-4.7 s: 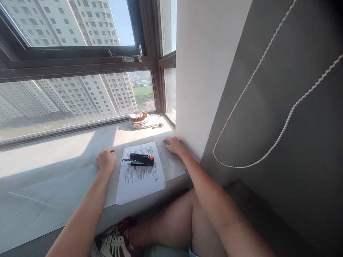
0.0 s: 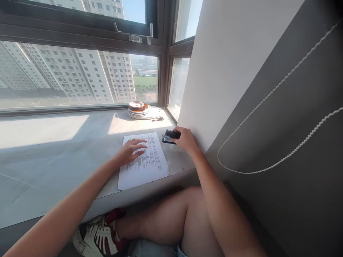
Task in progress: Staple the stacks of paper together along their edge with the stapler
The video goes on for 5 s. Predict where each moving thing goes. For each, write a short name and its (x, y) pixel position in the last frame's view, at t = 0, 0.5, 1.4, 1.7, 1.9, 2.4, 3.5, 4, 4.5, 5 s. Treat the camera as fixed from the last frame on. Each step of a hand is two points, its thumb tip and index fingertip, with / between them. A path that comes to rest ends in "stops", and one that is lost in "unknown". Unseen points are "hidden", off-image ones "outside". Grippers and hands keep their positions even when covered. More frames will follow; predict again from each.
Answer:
black stapler with orange button: (172, 136) (169, 141) (163, 147) (166, 143) (163, 144) (170, 141) (170, 141) (170, 141) (164, 141) (160, 147)
stack of printed paper: (143, 161) (143, 168) (138, 180) (136, 183) (136, 184) (135, 184) (137, 184) stops
left hand: (145, 151)/(148, 149) (155, 161)/(158, 150) (152, 160)/(156, 151) (152, 157)/(151, 150) (152, 158)/(149, 145) (152, 158)/(149, 147) (152, 159)/(149, 148) (152, 159)/(150, 148) (145, 150)/(145, 142) (148, 154)/(150, 146)
right hand: (171, 140)/(170, 134) (172, 144)/(165, 139) (167, 149)/(159, 147) (166, 145)/(161, 138) (161, 143)/(156, 144) (158, 146)/(157, 153) (156, 148)/(155, 152) (161, 144)/(159, 150) (163, 142)/(166, 141) (162, 150)/(162, 149)

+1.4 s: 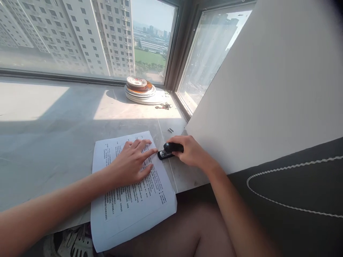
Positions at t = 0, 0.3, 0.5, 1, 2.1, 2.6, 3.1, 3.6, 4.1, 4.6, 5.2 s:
black stapler with orange button: (171, 150) (177, 146) (174, 148) (185, 146) (185, 146) (185, 146) (176, 144) (170, 152) (170, 152) (167, 154) (161, 155)
stack of printed paper: (132, 189) (128, 193) (128, 194) (128, 194) (129, 193) (129, 193) (129, 194) (132, 195) (125, 195) (126, 194) (128, 193)
left hand: (153, 164)/(159, 152) (153, 160)/(153, 150) (153, 161)/(151, 142) (153, 162)/(150, 145) (153, 162)/(150, 146) (153, 162)/(151, 145) (145, 148)/(145, 136) (148, 155)/(151, 143) (147, 154)/(147, 149) (148, 153)/(148, 146) (153, 162)/(157, 159)
right hand: (176, 151)/(165, 148) (175, 146)/(169, 136) (168, 144)/(162, 144) (163, 146)/(160, 154) (160, 148)/(158, 152) (168, 144)/(163, 150) (171, 142)/(174, 140) (169, 153)/(170, 152) (169, 153)/(170, 153) (165, 156)/(166, 156) (161, 145)/(172, 157)

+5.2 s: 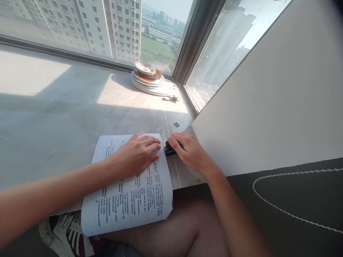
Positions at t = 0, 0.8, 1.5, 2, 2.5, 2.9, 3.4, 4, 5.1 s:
black stapler with orange button: (171, 148) (168, 148) (164, 148) (164, 148) (162, 149) (163, 149) (163, 148) (161, 150) (173, 146)
left hand: (157, 154)/(161, 151) (150, 158)/(164, 157) (150, 157)/(165, 157) (150, 157)/(165, 157) (151, 157)/(165, 156) (151, 157)/(165, 157) (151, 156)/(164, 157) (150, 156)/(163, 156) (152, 156)/(162, 154)
right hand: (169, 138)/(178, 151) (172, 136)/(176, 150) (170, 138)/(174, 151) (169, 138)/(174, 151) (169, 138)/(173, 151) (170, 137)/(174, 150) (170, 137)/(174, 150) (168, 139)/(171, 150) (180, 134)/(180, 145)

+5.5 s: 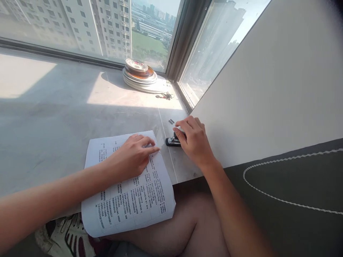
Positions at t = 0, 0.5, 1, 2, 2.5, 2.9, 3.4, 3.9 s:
black stapler with orange button: (175, 139) (187, 139) (187, 139) (168, 141) (164, 141) (166, 139) (173, 143) (164, 143)
left hand: (147, 154)/(161, 152) (149, 153)/(156, 154) (144, 148)/(152, 148) (154, 157)/(155, 144) (147, 149)/(152, 137) (142, 136)/(142, 133) (145, 136)/(149, 133) (150, 142)/(152, 146)
right hand: (177, 129)/(174, 132) (163, 147)/(165, 157) (165, 171)/(172, 179) (167, 132)/(169, 140) (164, 133)/(168, 142) (164, 133)/(167, 142) (164, 135)/(166, 143) (163, 136)/(165, 144)

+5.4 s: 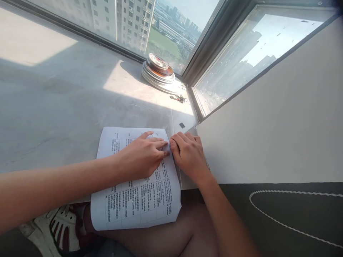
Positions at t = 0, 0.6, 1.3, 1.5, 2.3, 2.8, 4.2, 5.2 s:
black stapler with orange button: hidden (178, 145) (177, 144) (177, 143) (185, 138) (147, 140) (145, 127) (142, 137)
stack of printed paper: (136, 179) (142, 181) (153, 181) (154, 182) (154, 191) stops
left hand: (161, 157)/(168, 160) (159, 155)/(167, 157) (157, 154)/(170, 149) (157, 154)/(172, 149) (161, 144)/(167, 139) (154, 122)/(157, 119) (157, 122)/(159, 120) (147, 108)/(146, 108)
right hand: (172, 140)/(172, 146) (186, 138)/(182, 144) (189, 135)/(185, 142) (189, 136)/(185, 142) (195, 143)/(193, 138) (153, 148)/(150, 138) (161, 143)/(148, 133) (147, 153)/(148, 144)

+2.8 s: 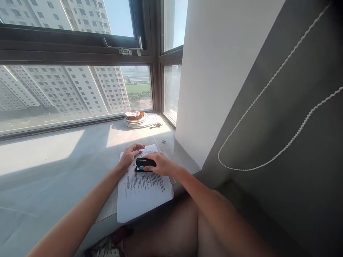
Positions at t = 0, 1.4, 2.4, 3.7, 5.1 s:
black stapler with orange button: (145, 165) (140, 157) (142, 165) (152, 157) (138, 165)
left hand: (142, 151)/(144, 148) (140, 151)/(143, 149) (132, 147)/(134, 146) (145, 159)/(144, 156) (132, 146)/(132, 145)
right hand: (146, 167)/(142, 162) (147, 161)/(139, 159) (145, 172)/(143, 166) (155, 163)/(152, 156) (139, 172)/(138, 165)

